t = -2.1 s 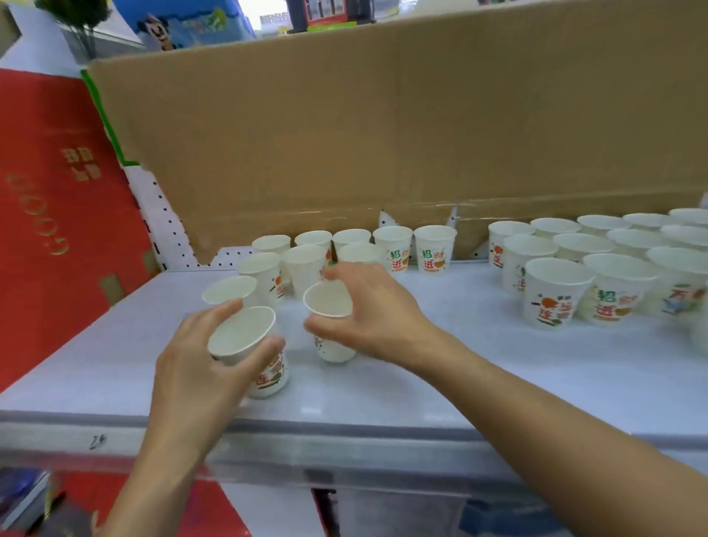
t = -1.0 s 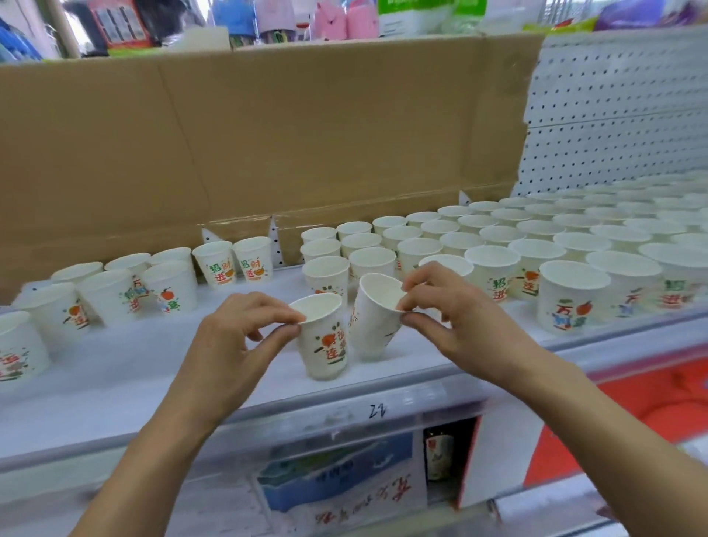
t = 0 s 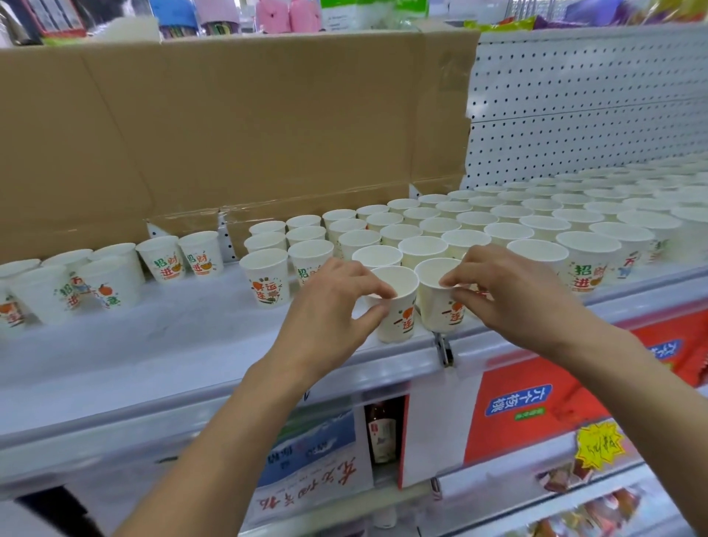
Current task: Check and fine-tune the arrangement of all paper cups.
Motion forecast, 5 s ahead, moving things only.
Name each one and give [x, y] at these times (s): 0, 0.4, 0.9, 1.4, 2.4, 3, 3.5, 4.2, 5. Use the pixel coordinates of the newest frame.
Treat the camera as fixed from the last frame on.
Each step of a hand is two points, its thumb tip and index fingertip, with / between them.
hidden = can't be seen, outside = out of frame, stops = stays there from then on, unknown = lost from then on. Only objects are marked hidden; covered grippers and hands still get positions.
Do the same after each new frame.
white printed paper cup: [394, 302] [383, 289] [383, 289] [383, 289] [383, 289] [383, 289] [383, 289] [383, 289] hidden
white printed paper cup: outside outside outside outside [252, 303] [266, 297] stops
white printed paper cup: [111, 283] [111, 283] [111, 283] [102, 288] [306, 293] [310, 287] stops
white printed paper cup: [161, 258] [161, 258] [161, 258] [161, 258] [161, 258] [161, 258] [157, 262] [228, 306] [307, 325]
white printed paper cup: [201, 254] [201, 254] [201, 254] [201, 254] [201, 254] [201, 254] [185, 253] [286, 264] [333, 317]
left hand: [390, 301]/[394, 289] [363, 303]/[364, 263] [53, 310]/[18, 272] outside [263, 317]/[238, 258] [203, 269]/[182, 233] [133, 253]/[147, 250] [187, 318]/[191, 298] [267, 326]/[264, 282]
right hand: [452, 289]/[439, 281] [411, 280]/[406, 261] [118, 303]/[115, 265] [73, 279]/[100, 248] [300, 290]/[304, 271] [196, 238]/[205, 223] [188, 246]/[173, 250] [283, 262]/[284, 266] [302, 312]/[307, 298]

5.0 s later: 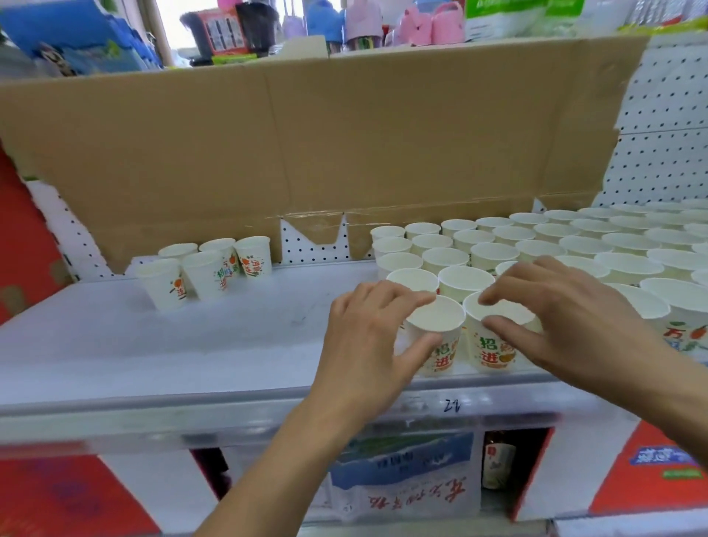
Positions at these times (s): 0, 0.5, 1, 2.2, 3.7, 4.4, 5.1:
white printed paper cup: [206, 273] [206, 273] [231, 271] [260, 271] [353, 254] stops
white printed paper cup: [253, 257] [253, 257] [280, 246] hidden [351, 238] stops
white printed paper cup: [220, 252] [220, 252] [220, 252] hidden [337, 284] [353, 276] [353, 276]
white printed paper cup: [163, 283] [163, 283] [163, 283] [163, 283] [163, 283] [141, 292] [117, 301]
white printed paper cup: [178, 252] [178, 252] [178, 252] [178, 252] [178, 252] [178, 252] [169, 274]
left hand: [442, 332]/[436, 289] [210, 235]/[208, 217] [229, 245]/[213, 256] [267, 226]/[276, 231] [332, 289]/[332, 250] [201, 268]/[148, 225] [125, 292]/[110, 269]
right hand: [484, 324]/[478, 309] [259, 239]/[255, 231] [279, 237]/[277, 238] [241, 276]/[239, 253] [331, 275]/[333, 273] [241, 259]/[237, 248] [179, 266]/[184, 270]

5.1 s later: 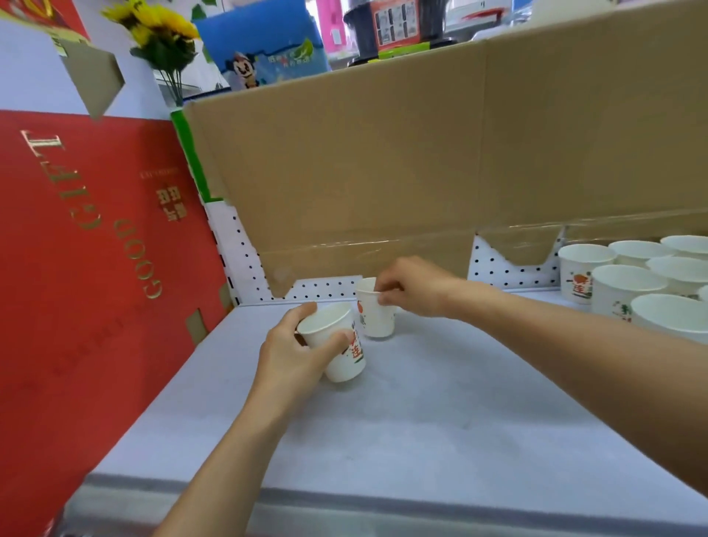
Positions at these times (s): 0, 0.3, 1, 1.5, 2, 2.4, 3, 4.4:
white printed paper cup: [334, 343] [413, 369] outside outside outside outside outside hidden
white printed paper cup: [375, 308] [505, 360] outside outside stops
left hand: [351, 335]/[318, 303] [437, 362]/[398, 312] outside/[656, 346] outside outside outside outside outside
right hand: [382, 297]/[389, 303] [528, 345]/[512, 351] outside outside outside outside outside outside

